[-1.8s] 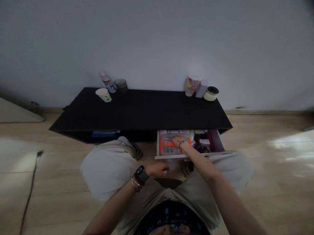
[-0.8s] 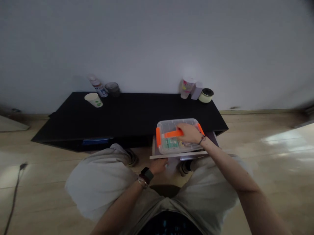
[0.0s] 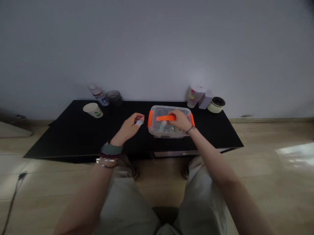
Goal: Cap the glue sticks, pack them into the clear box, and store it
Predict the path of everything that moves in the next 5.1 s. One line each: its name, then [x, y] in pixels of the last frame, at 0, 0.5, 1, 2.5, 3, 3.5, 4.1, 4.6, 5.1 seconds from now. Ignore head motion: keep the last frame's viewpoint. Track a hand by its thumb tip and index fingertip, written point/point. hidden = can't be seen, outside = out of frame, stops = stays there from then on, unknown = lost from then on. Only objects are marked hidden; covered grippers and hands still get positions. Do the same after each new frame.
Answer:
clear plastic box with orange latches: [171, 125] [167, 124] [167, 123] [151, 118] [148, 116] [148, 116] [140, 112] stops
clear lid with orange handle: [171, 118] [167, 118] [167, 118] [197, 123] stops
green glue stick: hidden [172, 126] [173, 125] [157, 118] [152, 119] [158, 119] [167, 119] [161, 129] [170, 135]
green glue stick: hidden [166, 126] [166, 125] [153, 119] [141, 117] stops
green glue stick: hidden [159, 126] [159, 126] [145, 123] [136, 120] stops
yellow glue stick: hidden [178, 125] [177, 125] [163, 116] [153, 108] stops
white glue cap: hidden hidden hidden [156, 114] [151, 116] [158, 114] [170, 111] [166, 118] [194, 107]
white glue cap: hidden hidden hidden [151, 116] [138, 113] stops
white glue cap: hidden hidden hidden [145, 118] [133, 116] stops
yellow glue cap: hidden hidden hidden [161, 114] hidden hidden [151, 108] stops
left hand: [144, 119]/[145, 118] [149, 118]/[145, 115] [147, 119]/[146, 116] [129, 121]/[131, 119] [147, 130]/[150, 125] [142, 131]/[148, 124] [167, 125]/[168, 119] [165, 121]/[166, 130] [172, 127]/[173, 140]
right hand: [171, 122]/[167, 117] [184, 115]/[187, 115] [185, 111]/[184, 110] [196, 122]/[201, 122] [159, 111]/[159, 111] unknown

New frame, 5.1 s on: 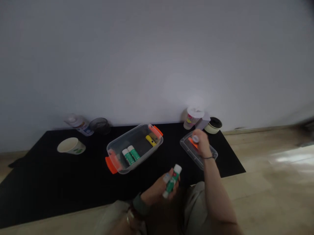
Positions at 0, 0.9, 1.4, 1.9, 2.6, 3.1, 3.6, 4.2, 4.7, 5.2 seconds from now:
green glue stick: [172, 181] [164, 159] [161, 151] [160, 150] [158, 153] stops
green glue stick: [133, 153] [133, 153] [132, 155] [142, 136] [170, 171] [171, 197] [165, 160] [180, 153] stops
green glue stick: [129, 157] [129, 157] [129, 157] [129, 157] [129, 157] [129, 157] [129, 157] [129, 157] [129, 157] [146, 166]
white glue cap: [196, 138] [180, 144] stops
white glue cap: [130, 149] [130, 149] [127, 149] [144, 126] [175, 156] [199, 138] [171, 148] stops
white glue cap: [125, 152] [125, 152] [125, 152] [125, 152] [125, 152] [125, 152] [125, 152] [125, 152] [125, 152] [146, 158]
left hand: [173, 168]/[175, 182] [163, 156]/[164, 153] [162, 155]/[164, 148] [163, 154]/[166, 146] [172, 163]/[175, 171] [173, 183]/[175, 201] [170, 167]/[167, 157] [157, 161]/[162, 151] [164, 164]/[167, 160] unknown
right hand: [191, 133]/[190, 140] [137, 143]/[135, 139] [142, 152]/[141, 143] [151, 134]/[151, 122] [170, 155]/[174, 157] [195, 133]/[194, 136] [168, 151]/[171, 152] [176, 154]/[182, 151] [127, 149]/[132, 147] unknown

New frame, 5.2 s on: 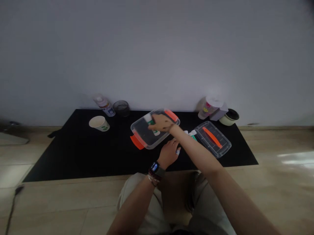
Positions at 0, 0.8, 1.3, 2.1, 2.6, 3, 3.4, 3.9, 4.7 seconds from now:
green glue stick: [164, 146] [197, 164] [192, 161] [180, 144] [178, 140] stops
yellow glue stick: [168, 124] [168, 124] [168, 124] [168, 124] [168, 124] [177, 134] [188, 147] [185, 171] [181, 143]
white glue cap: [163, 140] [201, 152] [189, 122] [188, 141] hidden hidden hidden [191, 143] [191, 143]
yellow glue cap: [162, 121] [162, 121] [162, 121] [162, 121] [171, 128] [179, 134] [189, 142] [232, 135] [199, 135]

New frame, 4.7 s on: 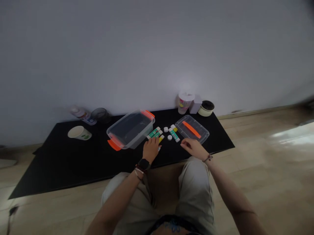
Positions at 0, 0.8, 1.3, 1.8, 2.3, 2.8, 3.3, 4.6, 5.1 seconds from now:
white glue cap: [170, 137] [170, 137] [170, 137] [170, 137] [170, 137] hidden hidden [163, 143] [169, 127]
left hand: [160, 146]/[159, 140] [119, 127]/[129, 144] [141, 134]/[144, 147] [139, 131]/[143, 144] [137, 127]/[143, 141] [148, 130]/[148, 142] [154, 142]/[153, 143] [158, 136]/[157, 139] [163, 140]/[163, 137]
right hand: [181, 145]/[182, 146] [187, 119]/[183, 139] [179, 127]/[177, 141] [180, 126]/[178, 140] [179, 125]/[176, 139] [168, 129]/[171, 138] [167, 140]/[167, 134] [161, 145]/[162, 144] [169, 124]/[170, 127]

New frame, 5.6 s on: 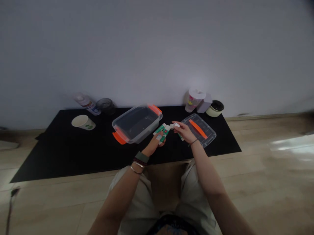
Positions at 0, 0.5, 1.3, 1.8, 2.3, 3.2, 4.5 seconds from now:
green glue stick: [163, 133] [166, 138] [167, 136] [167, 140] [168, 139] [155, 128] hidden
white glue cap: [176, 125] [171, 132] [171, 132] [171, 133] [171, 133] [156, 119] hidden
left hand: [165, 131]/[166, 135] [168, 137]/[169, 139] [169, 138]/[168, 135] [170, 141]/[168, 136] [171, 140]/[169, 138] [158, 129]/[157, 126] [143, 131]/[140, 131]
right hand: [173, 128]/[173, 123] [169, 131]/[172, 132] [168, 128]/[170, 135] [171, 129]/[171, 134] [170, 129]/[171, 134] [178, 121]/[169, 125] [169, 126]/[164, 131]

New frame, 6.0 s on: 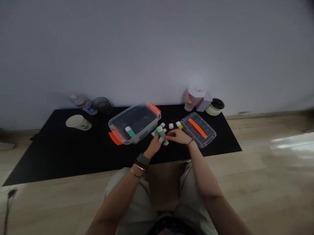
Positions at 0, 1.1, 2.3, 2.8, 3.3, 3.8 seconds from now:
white glue cap: [171, 126] [169, 127] [167, 132] [167, 132] [170, 130] [169, 133]
right hand: [166, 137]/[167, 137] [167, 127]/[168, 124] [166, 127]/[165, 133] [167, 127]/[165, 132] [169, 126]/[168, 133] [169, 128]/[171, 132]

